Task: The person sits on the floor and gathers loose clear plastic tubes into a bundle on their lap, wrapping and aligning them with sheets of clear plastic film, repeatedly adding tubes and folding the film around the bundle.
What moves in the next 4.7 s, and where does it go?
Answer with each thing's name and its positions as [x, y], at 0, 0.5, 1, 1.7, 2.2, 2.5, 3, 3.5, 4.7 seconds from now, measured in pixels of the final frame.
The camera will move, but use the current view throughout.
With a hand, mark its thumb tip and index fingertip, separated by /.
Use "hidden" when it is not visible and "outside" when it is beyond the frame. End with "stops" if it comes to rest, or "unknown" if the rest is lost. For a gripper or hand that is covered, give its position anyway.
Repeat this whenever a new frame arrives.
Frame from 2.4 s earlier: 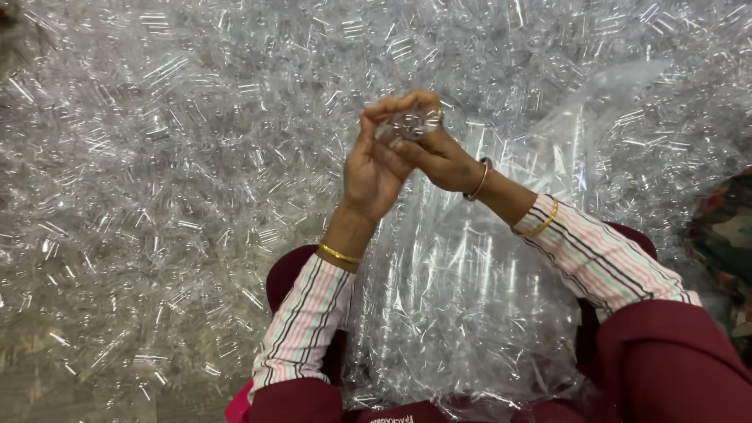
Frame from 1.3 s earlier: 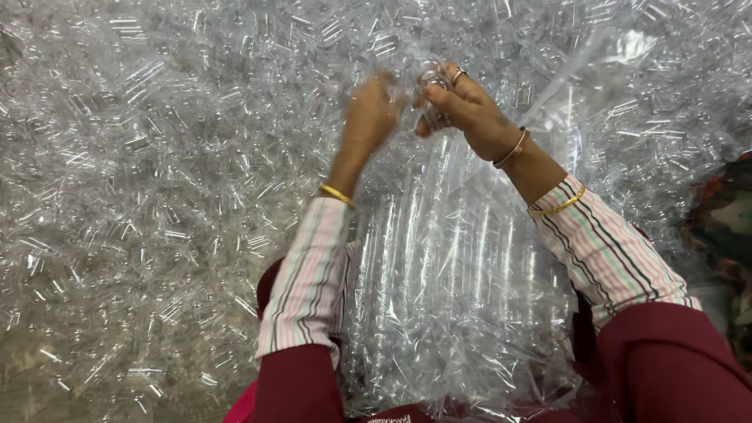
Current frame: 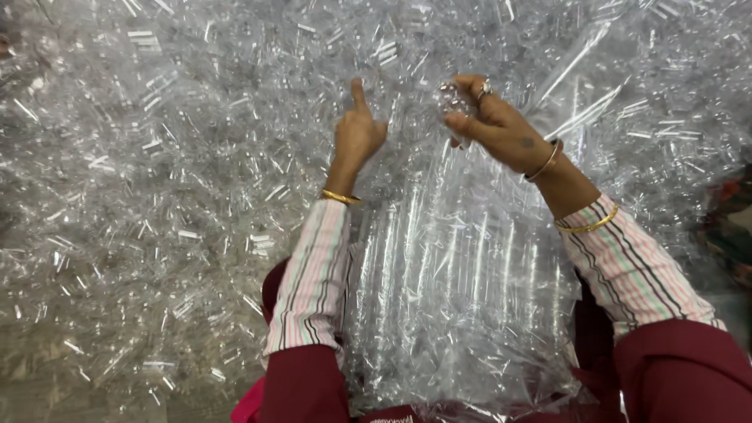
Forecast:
bunch of clear plastic tubes: [454, 106] [446, 101] [464, 89] [469, 90] [470, 92] [483, 94] [484, 93] [505, 93] [501, 100]
left hand: [383, 122]/[350, 76] [415, 80]/[404, 58] [404, 130]/[387, 96] [406, 117]/[388, 88] [430, 117]/[405, 70] [416, 94]/[404, 66] [421, 73]/[409, 34] [378, 82]/[353, 59] [382, 67]/[354, 44]
right hand: [453, 116]/[445, 93] [455, 99]/[441, 99] [477, 81]/[462, 91] [490, 76]/[454, 85] [495, 82]/[459, 87] [509, 77]/[471, 85] [508, 78]/[464, 90] [537, 70]/[489, 76] [532, 70]/[485, 79]

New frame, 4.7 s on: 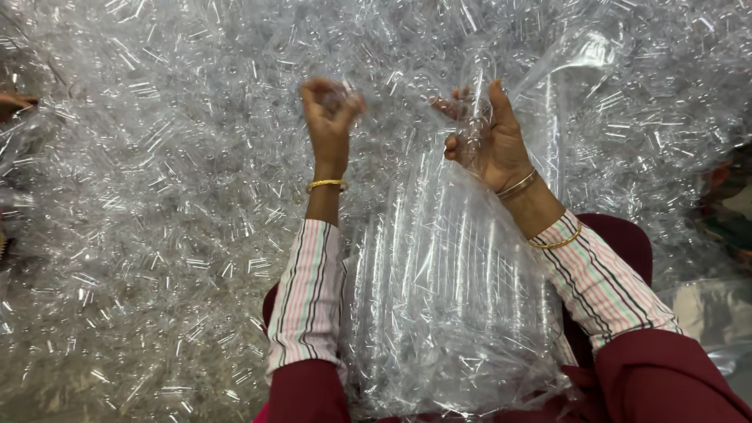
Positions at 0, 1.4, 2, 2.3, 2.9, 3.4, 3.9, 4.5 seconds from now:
clear plastic film bag of aligned tubes: [456, 270] [456, 270] [456, 270] [456, 270] [449, 288] [449, 271] [449, 264] [457, 265]
bunch of clear plastic tubes: [475, 112] [457, 141] [396, 204] [303, 226] [378, 258] hidden hidden hidden
left hand: [359, 91]/[332, 73] [289, 98]/[326, 65] [335, 242]/[322, 200] [348, 282]/[324, 233] [388, 285]/[370, 244] [453, 248]/[468, 219] [224, 222]/[193, 231] [288, 145]/[267, 138]
right hand: [501, 81]/[458, 93] [481, 126]/[427, 140] [442, 204]/[444, 173] [420, 265]/[407, 262] [451, 229]/[378, 206] [394, 292]/[355, 272] [387, 157]/[385, 147] [380, 107]/[370, 70]

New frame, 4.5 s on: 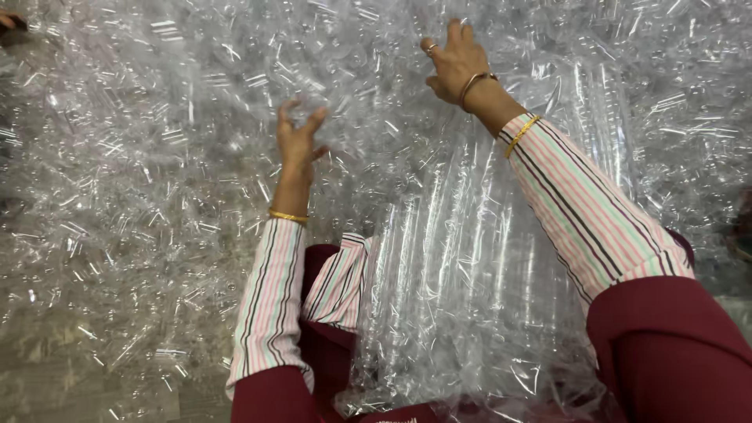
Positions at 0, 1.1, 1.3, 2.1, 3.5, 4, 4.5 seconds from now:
bunch of clear plastic tubes: hidden [459, 123] [462, 123] [447, 132] [513, 77] [523, 77] [545, 92]
left hand: [322, 112]/[298, 100] [369, 134]/[304, 100] [434, 171]/[413, 117] [406, 154]/[412, 119] [462, 88]/[487, 50] [489, 106]/[516, 43] [420, 103]/[423, 85]
right hand: [426, 83]/[421, 41] [443, 148]/[444, 113] [453, 153]/[445, 125] [457, 157]/[446, 109] [531, 84]/[516, 71] [539, 86]/[514, 76] [585, 71]/[534, 61]

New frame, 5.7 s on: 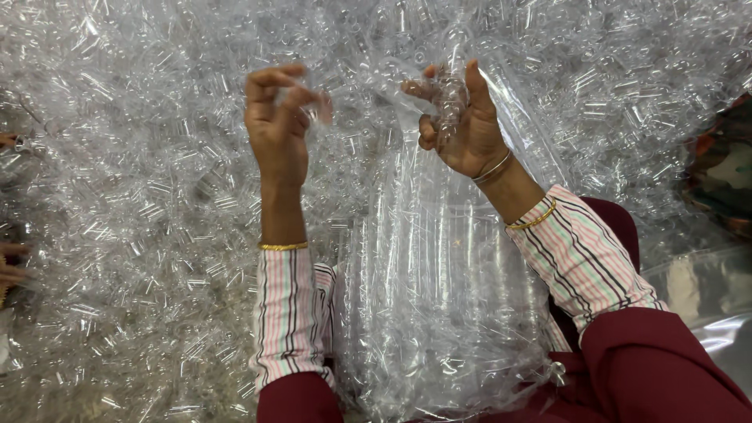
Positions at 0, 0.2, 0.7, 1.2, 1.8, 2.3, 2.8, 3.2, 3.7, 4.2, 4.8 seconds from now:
clear plastic film bag of aligned tubes: [447, 253] [447, 253] [447, 253] [447, 253] [447, 253] [447, 253] [447, 253] [447, 253] [434, 268] [432, 275] [438, 271]
bunch of clear plastic tubes: [451, 92] [421, 92] [411, 112] [439, 100] [442, 141] [337, 204] [368, 263] [347, 259] [351, 289] hidden hidden
left hand: [303, 86]/[286, 75] [364, 139]/[329, 66] [330, 89]/[344, 86] [369, 159]/[344, 128] [313, 170]/[232, 136] [246, 212]/[274, 157] [282, 302]/[276, 264] [358, 326]/[338, 279] [355, 335]/[329, 299] [370, 326]/[354, 288] [388, 242]/[396, 204]
right hand: [477, 63]/[428, 75] [431, 98]/[406, 103] [428, 97]/[398, 107] [465, 73]/[418, 85] [467, 113]/[413, 128] [410, 237]/[389, 236] [424, 274]/[428, 230] [535, 292]/[656, 219] [447, 175]/[460, 167] [360, 276]/[345, 271] [352, 305]/[341, 297]

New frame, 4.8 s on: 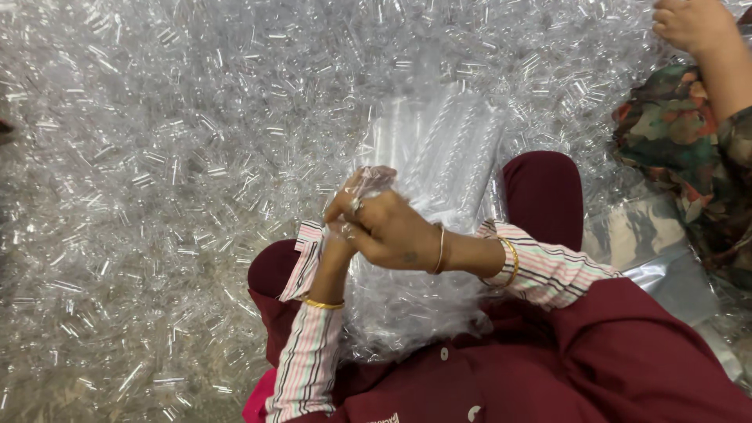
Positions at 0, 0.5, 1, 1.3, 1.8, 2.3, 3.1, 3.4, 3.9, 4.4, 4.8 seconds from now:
bunch of clear plastic tubes: hidden hidden hidden hidden [329, 156] [354, 161] [378, 175] [388, 174] [377, 125] [374, 137] [382, 121]
left hand: [373, 190]/[379, 164] [240, 193]/[209, 189] [204, 208]/[188, 220] [266, 155]/[248, 152] [281, 145]/[288, 129] [336, 162]/[337, 143] [332, 191]/[344, 140] [352, 204]/[335, 160] [280, 149]/[279, 125] [338, 151]/[344, 128] [278, 134]/[259, 105]
right hand: [344, 225]/[335, 218] [383, 175]/[380, 160] [446, 64]/[444, 34] outside [349, 184]/[362, 167] [345, 208]/[339, 129] [386, 204]/[361, 154] [382, 191]/[360, 175] [373, 136]/[378, 138] [369, 151]/[366, 130] [382, 121]/[380, 141]

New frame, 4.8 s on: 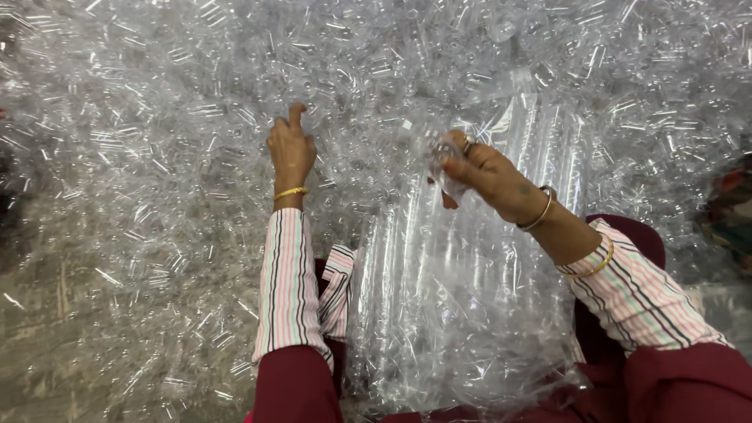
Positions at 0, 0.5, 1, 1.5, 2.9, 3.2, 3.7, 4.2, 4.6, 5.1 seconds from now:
bunch of clear plastic tubes: [444, 159] [477, 139] [468, 153] [459, 163] [469, 163] [470, 170] [474, 168] [491, 164] [491, 170] [472, 180]
left hand: [314, 132]/[298, 99] [386, 154]/[383, 116] [356, 157]/[337, 138] [408, 194]/[389, 155] [367, 160]/[372, 132] [369, 167]/[369, 137] [396, 169]/[394, 131] [363, 124]/[359, 108] [371, 145]/[383, 126] [376, 174]/[448, 132]
right hand: [446, 162]/[435, 178] [510, 96]/[449, 117] [495, 112]/[442, 134] [490, 122]/[434, 144] [509, 120]/[453, 133] [512, 121]/[456, 135] [516, 122]/[461, 136] [536, 121]/[479, 134] [532, 143]/[472, 140] [505, 150]/[448, 162]

